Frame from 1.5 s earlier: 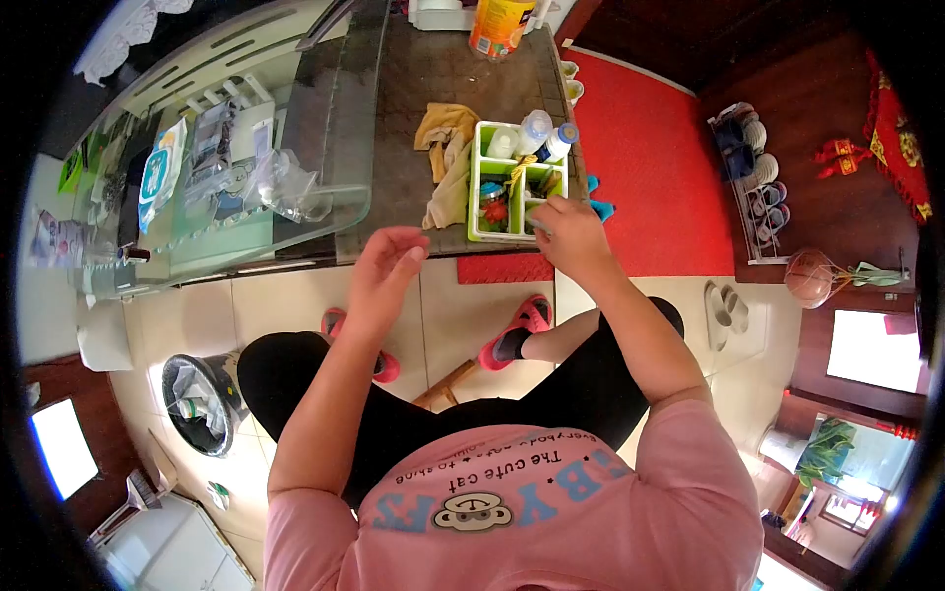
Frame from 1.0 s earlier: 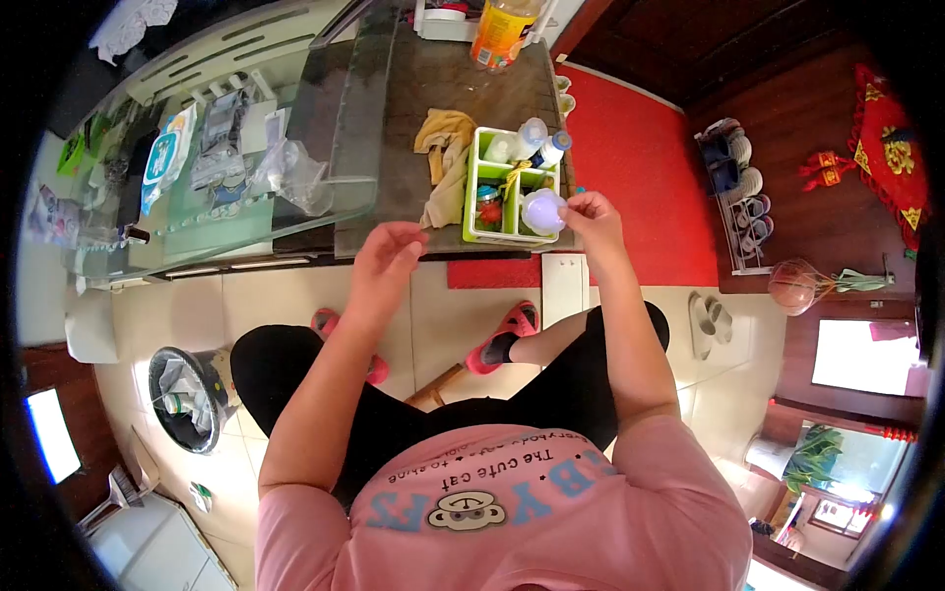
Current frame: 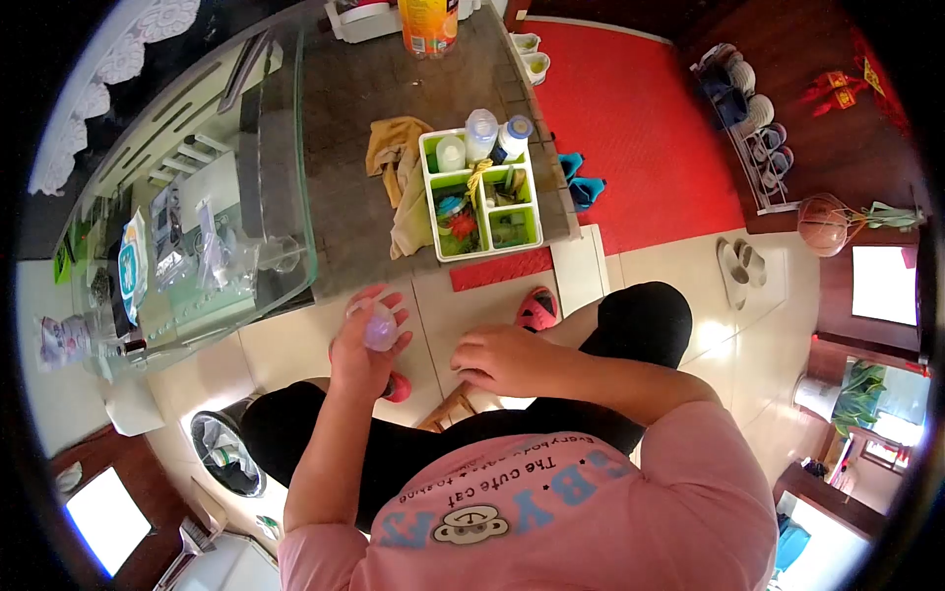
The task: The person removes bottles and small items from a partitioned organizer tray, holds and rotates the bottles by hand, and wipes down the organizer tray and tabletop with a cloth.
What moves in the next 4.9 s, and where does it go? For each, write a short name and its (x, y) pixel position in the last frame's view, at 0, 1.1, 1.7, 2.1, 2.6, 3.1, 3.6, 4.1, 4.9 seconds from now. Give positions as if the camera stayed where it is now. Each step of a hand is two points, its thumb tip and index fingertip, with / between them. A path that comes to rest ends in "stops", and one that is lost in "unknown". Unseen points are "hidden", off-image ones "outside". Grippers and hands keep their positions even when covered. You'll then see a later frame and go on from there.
blue keychain with red charm: (458, 217) (455, 223) (465, 190) (476, 190) (454, 224) (457, 233) stops
yellow cord bundle: (477, 179) (477, 179) (477, 179) (477, 179) (477, 179) (477, 178) (506, 175) (445, 209) (446, 221)
left hand: (365, 301)/(378, 289) (352, 286)/(366, 275) (339, 297)/(354, 283) (346, 294)/(361, 280) (357, 287)/(370, 275) (366, 284)/(381, 272) stops
right hand: (466, 379)/(464, 368) (461, 212)/(453, 204) (472, 181)/(471, 166) (482, 186)/(485, 170) (471, 212)/(472, 199) (494, 177)/(493, 164) (520, 168)/(519, 161) (460, 221)/(451, 205) (480, 243)/(484, 241)

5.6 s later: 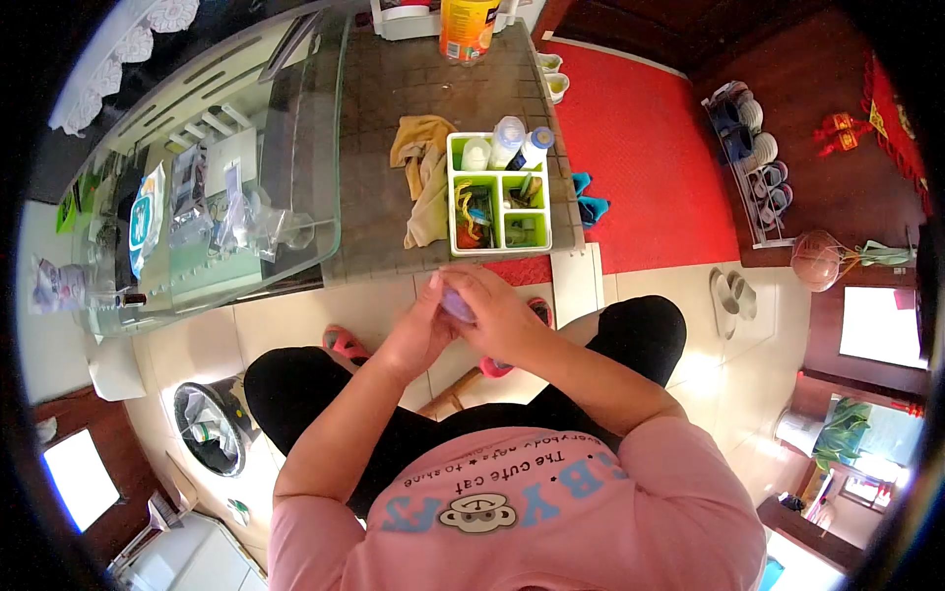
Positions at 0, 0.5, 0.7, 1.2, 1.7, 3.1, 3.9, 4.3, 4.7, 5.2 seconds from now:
translucent purple round case: (456, 303) (490, 202) (478, 208) (478, 200) stops
small white spray bottle: (475, 155) (475, 155) (475, 155) (475, 155) (472, 152) (371, 422) (362, 422) (362, 407) (317, 428) (315, 427)
left hand: (429, 271)/(462, 271) (407, 264)/(424, 255) (398, 263)/(418, 256) (388, 271)/(412, 262) (372, 271)/(394, 260) (381, 519)/(362, 488) (344, 531)/(374, 497) (342, 524)/(363, 487) (317, 530)/(336, 499) (308, 519)/(342, 501)
right hand: (449, 322)/(441, 272) (493, 215)/(471, 186) (490, 226)/(474, 202) (485, 178)/(474, 156) (490, 139)/(468, 131) (374, 491)/(338, 463) (376, 496)/(340, 465) (362, 473)/(347, 439) (373, 531)/(322, 495) (358, 534)/(320, 510)

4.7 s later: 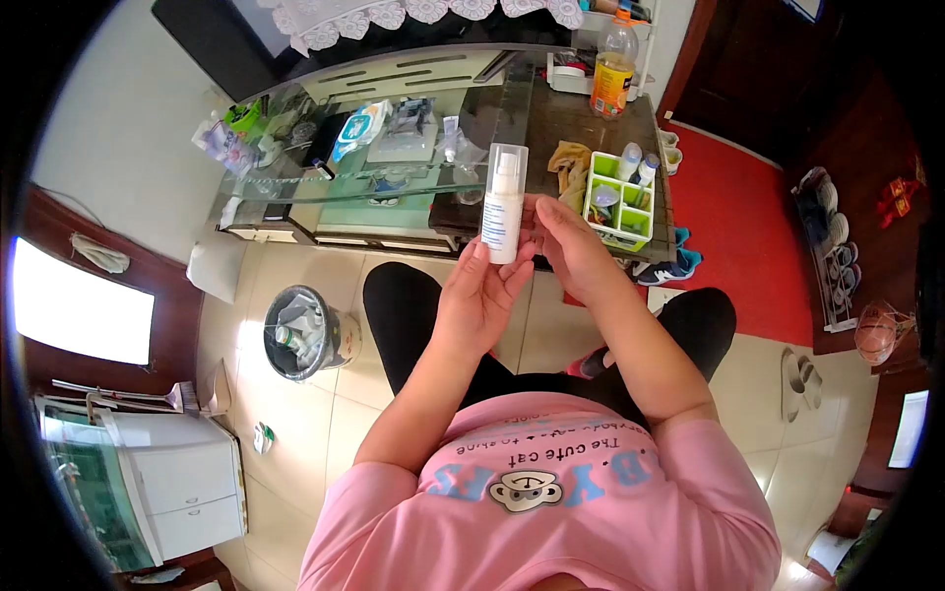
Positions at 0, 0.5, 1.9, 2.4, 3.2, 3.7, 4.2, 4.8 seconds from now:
small white spray bottle: (503, 204) (499, 207) (510, 206) (331, 279) hidden hidden hidden hidden
white bottle with clear cap: (629, 161) (629, 161) (629, 161) (629, 161) (629, 161) (627, 158) (625, 135) (571, 221)
left hand: (475, 244)/(503, 228) (465, 248)/(504, 233) (490, 253)/(503, 236) (325, 270)/(332, 262) (330, 245)/(327, 237) (506, 237)/(510, 226) (502, 237)/(504, 225) (556, 279)/(563, 259)
right hand: (543, 200)/(507, 204) (522, 219)/(496, 216) (513, 220)/(513, 209) (423, 305)/(407, 262) (521, 266)/(524, 241) (635, 170)/(640, 133) (636, 136)/(632, 112) (600, 192)/(571, 162)

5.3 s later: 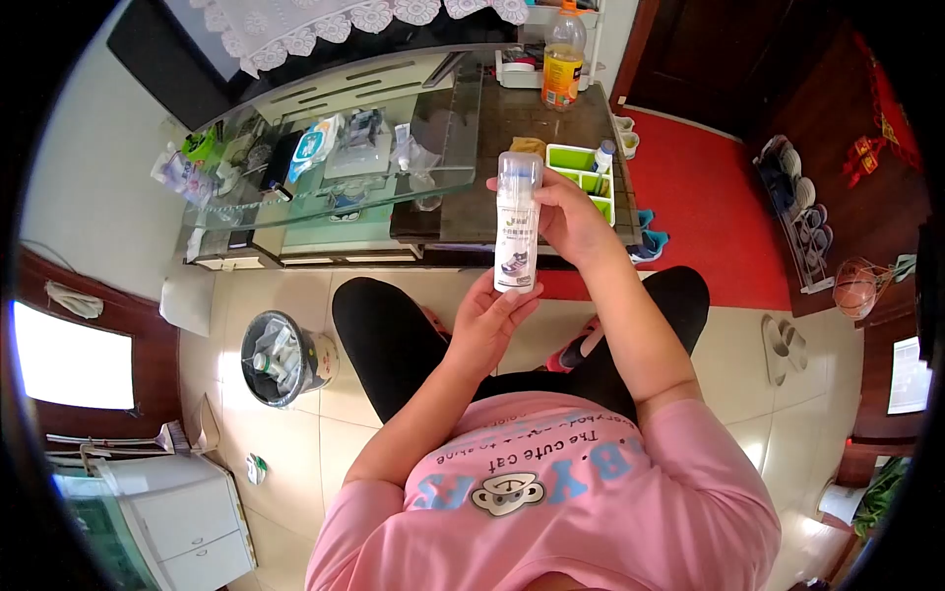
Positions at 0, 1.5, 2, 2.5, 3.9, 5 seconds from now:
white bottle with clear cap: (517, 223) (513, 225) (484, 238) (496, 235) (341, 161) (345, 159)
white bottle with blue brush top: (602, 157) (602, 157) (602, 157) (602, 157) (602, 157) (536, 218)
left hand: (513, 290)/(516, 264) (480, 276)/(508, 258) (459, 266)/(497, 253) (484, 281)/(495, 248) (372, 180)/(351, 174) (500, 232)/(529, 230)
right hand: (540, 190)/(506, 166) (502, 192)/(504, 176) (500, 208)/(485, 215) (511, 209)/(492, 203) (605, 173)/(620, 159) (552, 171)/(534, 161)

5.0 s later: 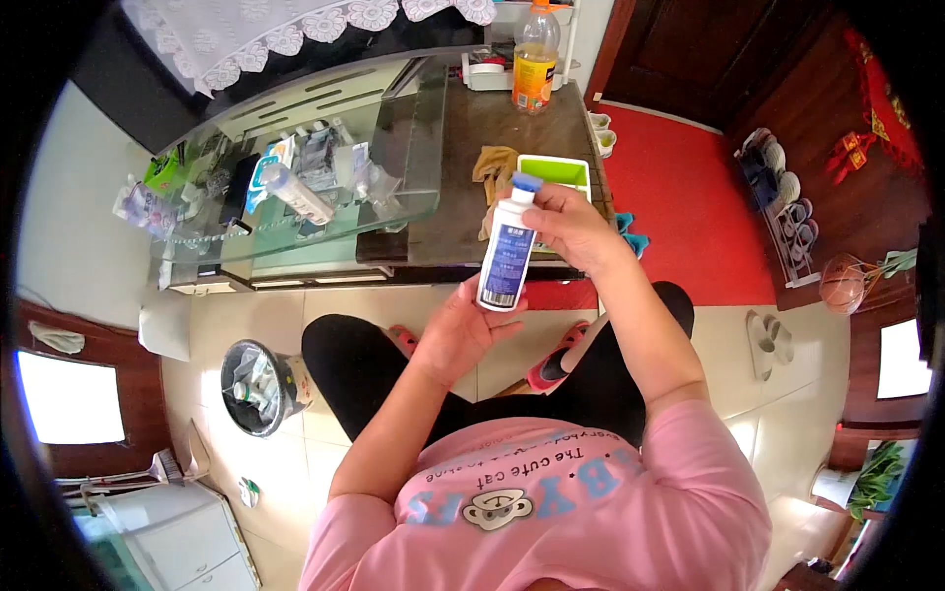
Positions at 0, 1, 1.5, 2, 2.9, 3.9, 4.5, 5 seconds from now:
white bottle with blue brush top: (508, 247) (491, 269) (491, 270) (491, 272) (489, 273) (467, 265) (455, 262) (458, 267)
left hand: (466, 284)/(499, 273) (466, 326)/(493, 305) unknown
right hand: (522, 214)/(502, 197) (504, 230)/(475, 226) unknown

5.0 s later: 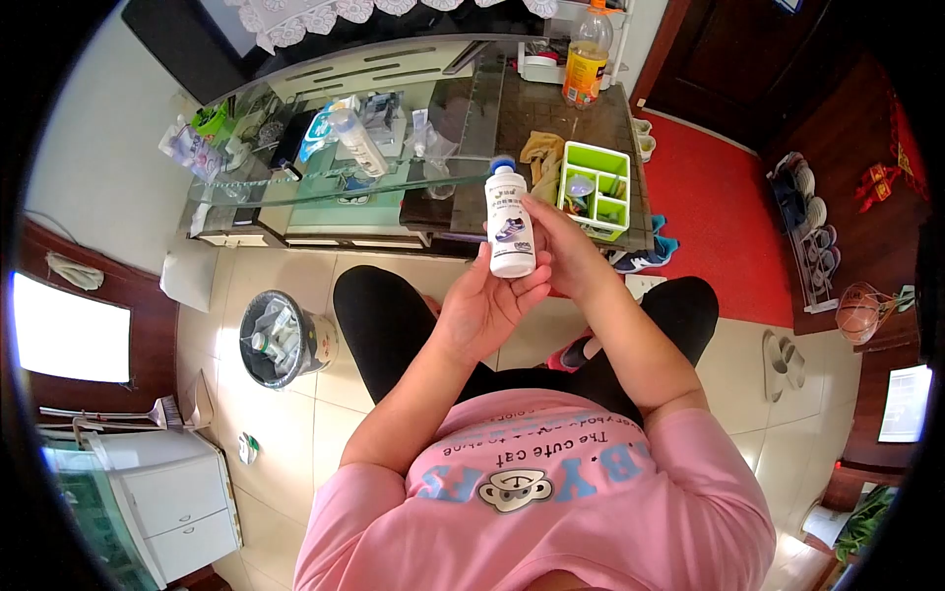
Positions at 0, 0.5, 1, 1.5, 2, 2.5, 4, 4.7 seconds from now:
left hand: (478, 243)/(527, 238) (484, 250)/(523, 242) (481, 249)/(520, 241) (486, 255)/(523, 254) (478, 250)/(515, 249) (483, 252)/(504, 232) (529, 259)/(528, 237) (548, 242)/(547, 226)
right hand: (529, 198)/(503, 208) (532, 203)/(508, 195) (533, 205)/(509, 195) (527, 218)/(499, 203) (526, 215)/(497, 208) (528, 222)/(506, 207) (631, 154)/(641, 152) (635, 160)/(633, 155)

